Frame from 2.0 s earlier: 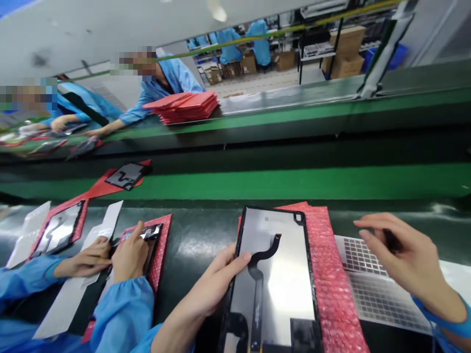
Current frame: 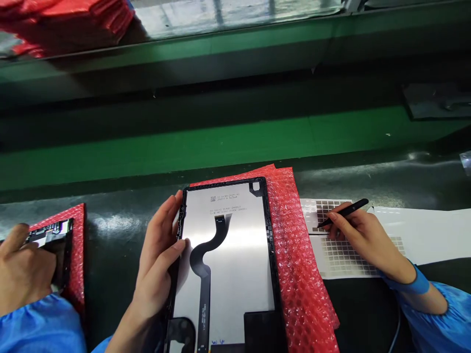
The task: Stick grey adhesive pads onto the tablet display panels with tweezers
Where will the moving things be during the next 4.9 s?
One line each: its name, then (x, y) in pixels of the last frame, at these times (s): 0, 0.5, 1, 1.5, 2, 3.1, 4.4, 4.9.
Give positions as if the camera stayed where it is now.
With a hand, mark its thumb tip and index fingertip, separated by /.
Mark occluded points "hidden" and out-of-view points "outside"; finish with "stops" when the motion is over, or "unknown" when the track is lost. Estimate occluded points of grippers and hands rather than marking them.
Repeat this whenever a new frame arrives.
black tweezers: (343, 213) (341, 212) (340, 213) (307, 202) (295, 202) (299, 203) (355, 259) (373, 245)
small grey adhesive pad: hidden hidden hidden (269, 240) (260, 236) (266, 236) (270, 235) (270, 235)
left hand: (186, 234)/(173, 198) (262, 328)/(276, 273) (275, 296)/(277, 255) (279, 302)/(274, 253) (271, 296)/(272, 250) (270, 295)/(274, 244) unknown
right hand: (329, 213)/(328, 222) (329, 213)/(328, 220) (327, 213)/(327, 222) (299, 203)/(294, 217) (281, 206)/(280, 222) (281, 210)/(281, 222) (337, 259)/(337, 276) (365, 239)/(362, 256)

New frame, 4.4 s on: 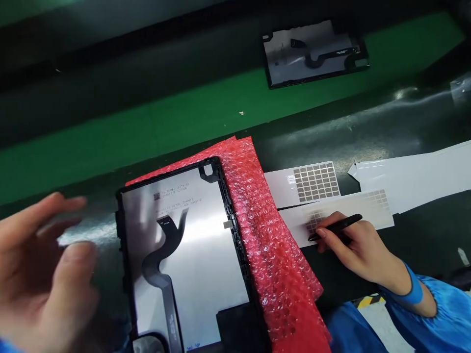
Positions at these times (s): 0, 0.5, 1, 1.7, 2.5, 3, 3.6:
black tweezers: (336, 227) (351, 214) (68, 249) (122, 227) (120, 224) (215, 221) (312, 217)
tablet display panel: (188, 267) (198, 272) (212, 273) (208, 262) stops
small grey adhesive pad: hidden (318, 245) (89, 290) (135, 260) (128, 259) (129, 262) hidden
right hand: (317, 231)/(319, 245) (342, 209)/(340, 226) (55, 259)/(101, 267) (105, 240)/(147, 241) (95, 243)/(132, 242) unknown

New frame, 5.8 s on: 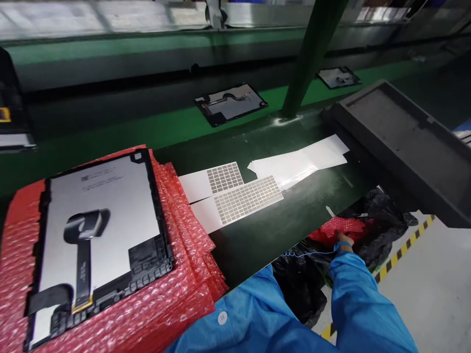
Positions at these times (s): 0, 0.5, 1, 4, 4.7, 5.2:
black tweezers: hidden hidden (154, 280) (216, 166) (180, 216) (219, 165)
tablet display panel: (230, 103) (230, 103) (230, 103) hidden (6, 247) (121, 251)
red bubble wrap bag: hidden hidden (137, 291) (110, 286) hidden hidden
red bubble wrap bag: hidden hidden hidden (182, 188) (156, 254) (144, 249)

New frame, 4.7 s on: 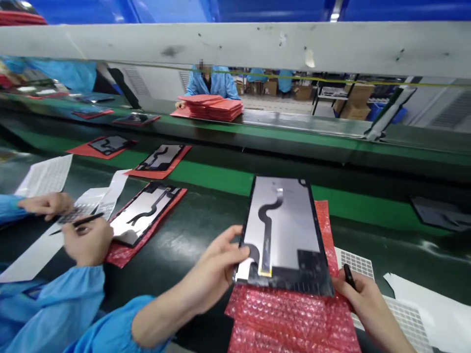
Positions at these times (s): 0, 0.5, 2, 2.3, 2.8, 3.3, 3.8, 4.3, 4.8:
black tweezers: (349, 277) (392, 259) (373, 241) (381, 240) (354, 233) stops
tablet display panel: (283, 233) (291, 252) stops
red bubble wrap bag: (291, 279) (289, 254) stops
small grey adhesive pad: hidden hidden hidden (353, 249) (322, 241) stops
left hand: (255, 249)/(249, 235) (258, 267)/(249, 244) (304, 227)/(310, 208) (321, 278)/(324, 265) (316, 274)/(323, 254) (311, 277)/(324, 255) (310, 279)/(323, 258) (314, 281)/(324, 256) (312, 280)/(323, 253)
right hand: (327, 276)/(344, 296) (395, 245)/(375, 248) (364, 236)/(363, 245) (374, 238)/(370, 242) (348, 235)/(342, 237) stops

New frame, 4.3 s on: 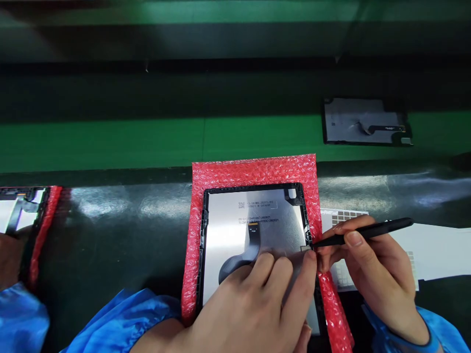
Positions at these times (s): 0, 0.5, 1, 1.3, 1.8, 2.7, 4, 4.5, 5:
black tweezers: (363, 233) (362, 232) outside (381, 253) (377, 248) (375, 245) (248, 226) (253, 225) (263, 216)
left hand: (296, 311)/(310, 258) (294, 311)/(307, 254) (303, 302)/(319, 250) (300, 303)/(316, 247) (305, 304)/(320, 252) (302, 314)/(307, 251) unknown
right hand: (351, 234)/(336, 236) (351, 235)/(338, 234) outside/(446, 285) (369, 256)/(356, 254) (363, 248)/(351, 246) (362, 246)/(354, 244) (224, 237)/(236, 237) (227, 238)/(239, 235) (245, 216)/(252, 223)

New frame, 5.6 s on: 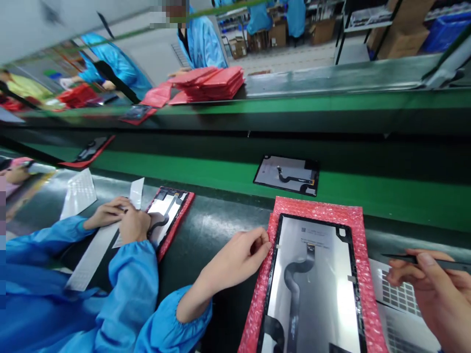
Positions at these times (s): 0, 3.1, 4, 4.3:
black tweezers: (427, 261) outside outside outside
tablet display panel: (287, 175) (255, 293) (317, 306) (315, 300)
red bubble wrap bag: hidden (357, 293) (314, 307) (314, 307)
left hand: (271, 241)/(265, 253) (222, 204)/(227, 181) (305, 235)/(293, 216) (297, 224)/(285, 204)
right hand: (418, 256)/(406, 259) outside outside outside/(443, 297)

